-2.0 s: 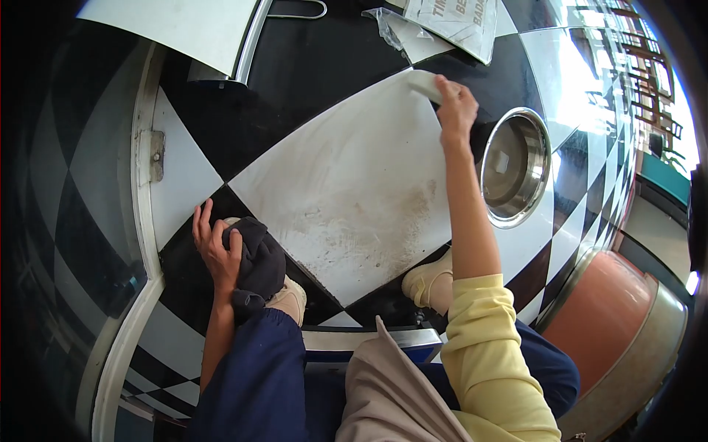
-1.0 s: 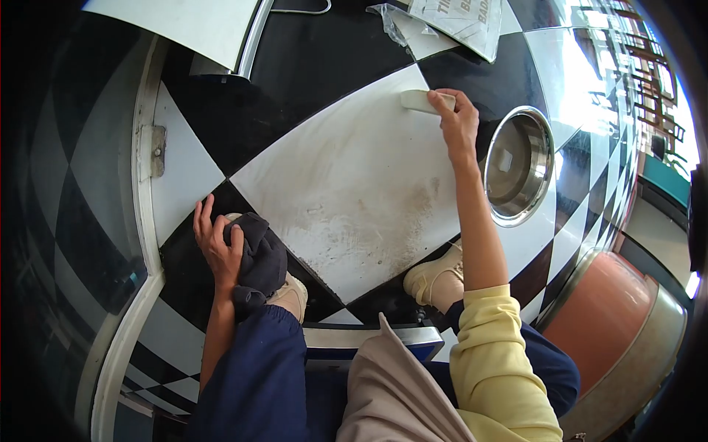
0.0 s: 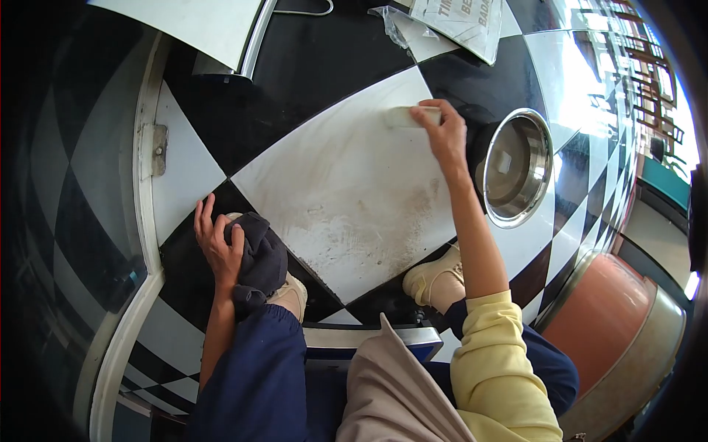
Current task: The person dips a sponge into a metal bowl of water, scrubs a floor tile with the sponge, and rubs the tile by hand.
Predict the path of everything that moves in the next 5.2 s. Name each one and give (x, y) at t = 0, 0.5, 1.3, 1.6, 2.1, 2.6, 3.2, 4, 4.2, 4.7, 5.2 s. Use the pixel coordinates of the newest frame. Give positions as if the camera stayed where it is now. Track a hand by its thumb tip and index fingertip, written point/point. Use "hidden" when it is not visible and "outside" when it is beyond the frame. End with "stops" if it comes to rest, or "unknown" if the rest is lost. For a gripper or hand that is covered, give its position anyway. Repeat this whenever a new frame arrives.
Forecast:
white rectangular scrubbing sponge: (409, 117) (342, 178) (340, 178) (339, 179) (320, 228) (325, 181) (325, 193) (292, 235) (306, 190) (289, 239) (257, 215)
dark grey cloth: (260, 258) (260, 258) (259, 258) (259, 258) (259, 258) (259, 258) (257, 254) (257, 256) (259, 256) (246, 277) (245, 276)
right hand: (404, 115)/(412, 109) (340, 177)/(349, 161) (337, 188)/(344, 169) (336, 184)/(344, 164) (320, 235)/(322, 215) (323, 188)/(330, 169) (321, 195)/(330, 177) (290, 241)/(294, 222) (298, 201)/(304, 183) (285, 241)/(281, 222) (253, 221)/(249, 203)

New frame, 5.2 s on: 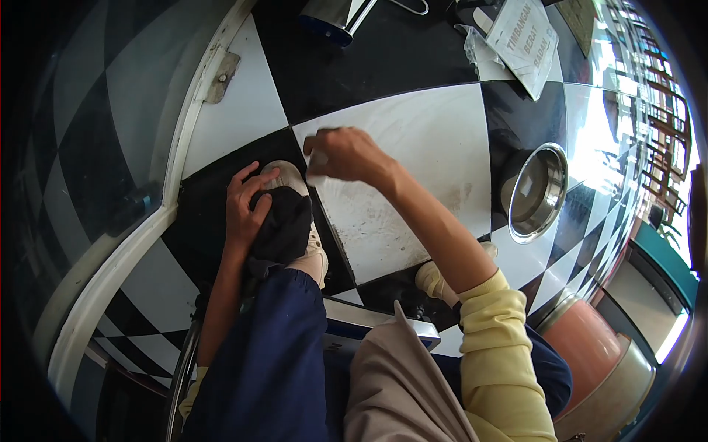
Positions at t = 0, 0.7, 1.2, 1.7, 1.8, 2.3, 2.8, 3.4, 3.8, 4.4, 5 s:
white rectangular scrubbing sponge: (315, 168) (327, 194) (366, 168) (483, 135) (458, 138) (490, 122) (447, 125) (455, 128) (410, 152) (387, 158) (396, 134)
left hand: (266, 199)/(275, 174) (267, 195)/(273, 177) (267, 193)/(272, 180) (267, 189)/(272, 178) (268, 188)/(270, 183) (269, 186)/(265, 190) (268, 182)/(266, 187) stops
right hand: (310, 172)/(309, 154) (323, 198)/(323, 177) (364, 169)/(370, 158) (494, 129)/(493, 129) (468, 135)/(469, 131) (499, 116)/(499, 117) (453, 122)/(458, 120) (469, 123)/(468, 124) (425, 141)/(430, 137) (384, 156)/(393, 146) (395, 130)/(402, 124)

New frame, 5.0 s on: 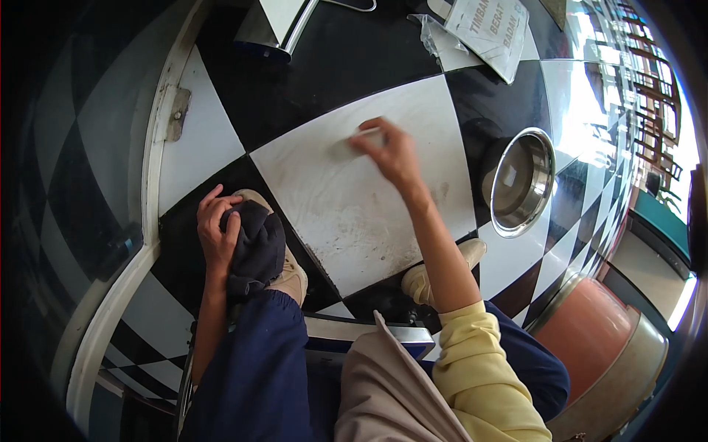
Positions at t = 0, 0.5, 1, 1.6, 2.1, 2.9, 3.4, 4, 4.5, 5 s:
white rectangular scrubbing sponge: (354, 145) (301, 231) (311, 192) (279, 190) (300, 238) (289, 208) (300, 247) (366, 225) (397, 229) (397, 229)
left hand: (234, 213)/(233, 215) (233, 212)/(232, 214) (233, 211)/(233, 212) (234, 212)/(236, 209) (232, 211)/(233, 209) (232, 213)/(233, 213) (232, 210)/(233, 210) (232, 209)/(235, 208) (229, 207)/(233, 199) (230, 204)/(234, 198)
right hand: (351, 142)/(360, 133) (296, 230)/(299, 212) (306, 201)/(312, 182) (273, 190)/(274, 173) (292, 237)/(285, 223) (281, 217)/(281, 178) (288, 239)/(282, 208) (363, 233)/(368, 208) (526, 182)/(529, 178) (518, 169)/(517, 165)

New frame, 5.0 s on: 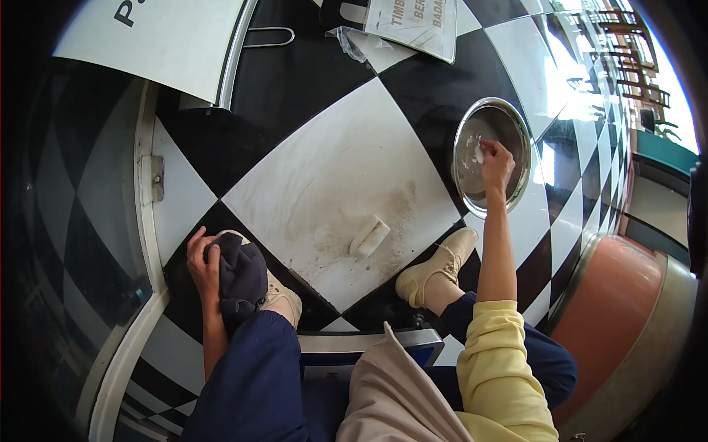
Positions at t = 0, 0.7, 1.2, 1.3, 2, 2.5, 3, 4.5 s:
small white sponge piece: (479, 152) (499, 146) (487, 150) (475, 150) stops
right hand: (485, 145)/(483, 142) (492, 139)/(491, 135) (486, 144)/(491, 142) (486, 147)/(496, 145) (484, 160)/(482, 153) (438, 141)/(434, 130) (384, 121)/(380, 117) (345, 136)/(341, 110)

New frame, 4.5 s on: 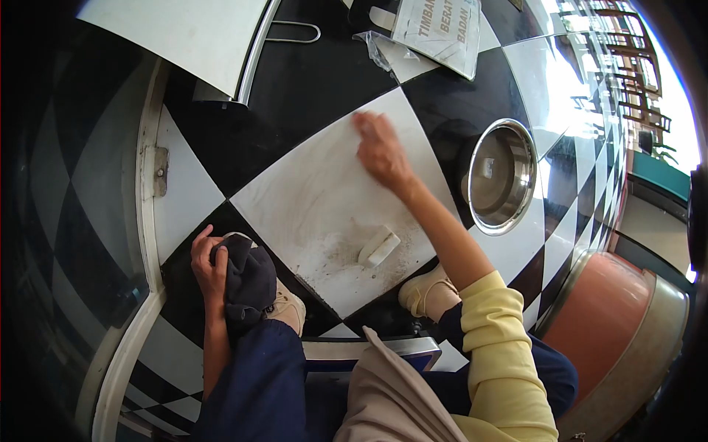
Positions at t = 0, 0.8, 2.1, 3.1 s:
right hand: (364, 144)/(363, 117) (322, 171)/(316, 139) (264, 234)/(245, 209) (253, 233)/(237, 204)

